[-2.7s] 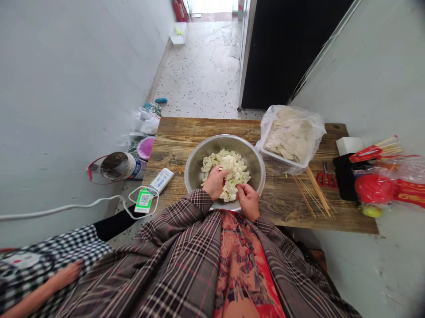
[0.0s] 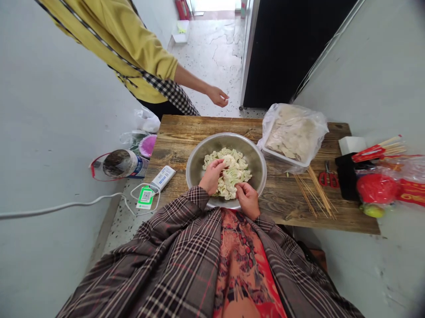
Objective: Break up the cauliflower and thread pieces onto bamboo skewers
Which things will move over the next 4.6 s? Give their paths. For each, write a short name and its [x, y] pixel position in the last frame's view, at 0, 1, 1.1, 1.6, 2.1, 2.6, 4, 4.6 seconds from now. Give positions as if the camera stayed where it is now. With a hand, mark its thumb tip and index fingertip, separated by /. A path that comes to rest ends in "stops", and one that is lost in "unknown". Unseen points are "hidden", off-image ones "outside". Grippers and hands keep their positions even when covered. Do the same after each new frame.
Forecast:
bamboo skewer loaded with cauliflower: [230, 169] [232, 172] [231, 171] [229, 172] [226, 170] [239, 156] stops
bamboo skewer: hidden hidden hidden hidden hidden hidden [301, 184] [274, 159]
left hand: [229, 166]/[227, 163] [230, 168]/[228, 174] [229, 166]/[230, 170] [231, 169]/[229, 174] [217, 165]/[218, 165] [211, 170]/[212, 170] [209, 170]/[210, 172] [228, 185]/[227, 185]
right hand: [237, 187]/[234, 188] [237, 186]/[235, 190] [237, 185]/[234, 188] [238, 189]/[234, 186] [238, 182]/[234, 181] [248, 163]/[244, 162] [302, 190]/[301, 188] [268, 175]/[270, 171]

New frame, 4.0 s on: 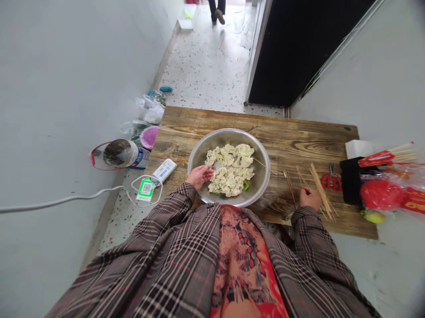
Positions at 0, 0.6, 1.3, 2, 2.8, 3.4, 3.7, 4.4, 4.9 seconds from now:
bamboo skewer: [302, 184] [279, 158] [262, 161] [244, 175] [242, 174] [234, 174] stops
cauliflower floret: hidden [222, 173] [225, 166] [236, 172] [230, 171] [223, 161] stops
left hand: [210, 166]/[211, 167] [229, 182]/[228, 181] [224, 167]/[221, 167] [232, 175]/[235, 172] [230, 172]/[227, 171] [221, 164]/[217, 161] [221, 165]/[218, 162] stops
right hand: [303, 190]/[302, 188] [271, 174]/[273, 170] [259, 177]/[259, 170] [248, 174]/[241, 171] [249, 175]/[244, 165] [241, 188]/[234, 176] stops

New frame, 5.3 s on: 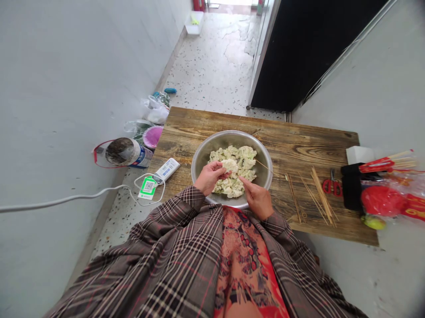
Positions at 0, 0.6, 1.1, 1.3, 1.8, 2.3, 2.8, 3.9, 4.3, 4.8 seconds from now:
cauliflower floret: [230, 166] [228, 166] [224, 160] [224, 159] [226, 158] [228, 161] [229, 162] [231, 169] [233, 169] [233, 164]
left hand: [229, 169]/[224, 167] [228, 168]/[224, 172] [224, 162]/[221, 165] [224, 161]/[221, 165] [225, 160]/[221, 164] [228, 164]/[224, 167] [230, 166]/[224, 170] [231, 173]/[228, 178] [236, 172]/[234, 177] [234, 163]/[230, 170]
right hand: [245, 187]/[238, 177] [246, 185]/[239, 178] [252, 185]/[242, 181] [255, 186]/[242, 182] [252, 184]/[243, 175] [248, 183]/[240, 173] [248, 183]/[240, 174] [244, 181]/[238, 177] [240, 177]/[238, 184] [240, 180]/[234, 176]

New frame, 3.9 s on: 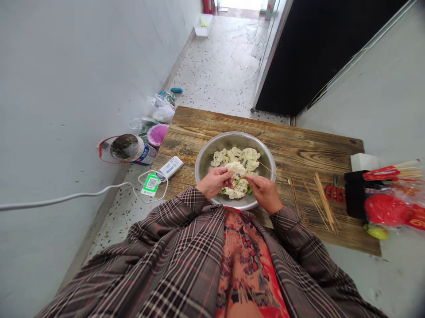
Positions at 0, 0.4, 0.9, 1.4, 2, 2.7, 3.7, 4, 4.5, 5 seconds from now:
bamboo skewer: [242, 176] [242, 174] [241, 175] [245, 178] [246, 177] [250, 186] stops
cauliflower floret: [236, 170] [238, 169] [239, 164] [245, 167] [247, 171] [250, 182] [243, 180] [246, 180] stops
cauliflower floret with stem: hidden hidden hidden hidden hidden [222, 168] [232, 162] stops
left hand: [236, 173]/[233, 178] [241, 172]/[239, 178] [239, 163]/[235, 170] [243, 164]/[237, 173] [247, 169]/[245, 178] [224, 170]/[224, 169] [232, 164]/[229, 160] [236, 167]/[234, 162] [233, 165]/[229, 161] [233, 166]/[229, 162]
right hand: [249, 182]/[242, 178] [244, 178]/[242, 184] [244, 181]/[238, 177] [247, 183]/[241, 181] [245, 178]/[244, 188] [251, 188]/[247, 188] [245, 188]/[244, 196] [247, 188]/[246, 196] [246, 188]/[244, 196] [246, 190]/[246, 199]

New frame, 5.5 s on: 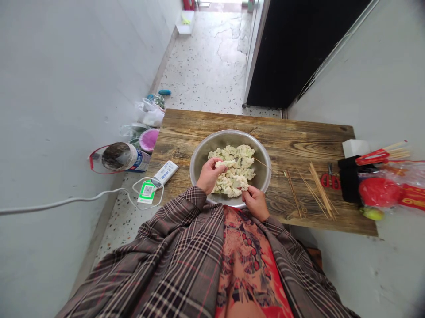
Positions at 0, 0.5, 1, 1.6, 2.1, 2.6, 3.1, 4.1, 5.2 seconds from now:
cauliflower floret with stem: [224, 164] [225, 166] [226, 166] [225, 166] [227, 172] [229, 175] [232, 176] [236, 179] [235, 177]
cauliflower floret: hidden hidden hidden hidden hidden hidden hidden [217, 175] [226, 163]
left hand: [227, 167]/[223, 163] [227, 169]/[222, 167] [227, 170]/[221, 169] [227, 167]/[225, 168] [229, 171]/[226, 174] [230, 168]/[229, 172] [233, 173]/[231, 178] [218, 180]/[218, 173] [226, 164]/[224, 163]
right hand: [242, 189]/[242, 198] [242, 190]/[241, 197] [240, 189]/[237, 194] [240, 189]/[235, 192] [239, 187]/[236, 193] [234, 184]/[230, 187] [236, 187]/[235, 197] [246, 186]/[247, 197] [246, 188]/[247, 197]

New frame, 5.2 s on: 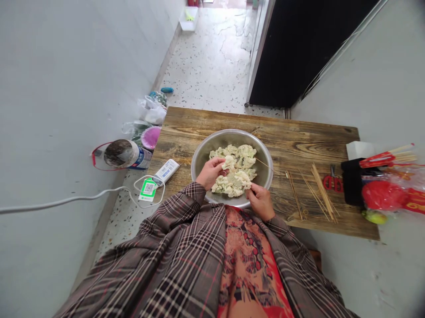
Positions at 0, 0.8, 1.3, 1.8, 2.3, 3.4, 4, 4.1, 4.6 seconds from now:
left hand: [228, 164]/[226, 162] [224, 162]/[222, 160] [224, 162]/[222, 160] [223, 163]/[221, 161] [225, 164]/[224, 163] [225, 168]/[226, 169] [230, 164]/[230, 168] [233, 167]/[232, 171] [232, 168]/[233, 171]
right hand: [248, 189]/[248, 198] [247, 190]/[247, 199] [246, 190]/[246, 199] [246, 190]/[246, 200] [246, 190]/[244, 197] [244, 190]/[246, 199] [241, 183]/[239, 190] stops

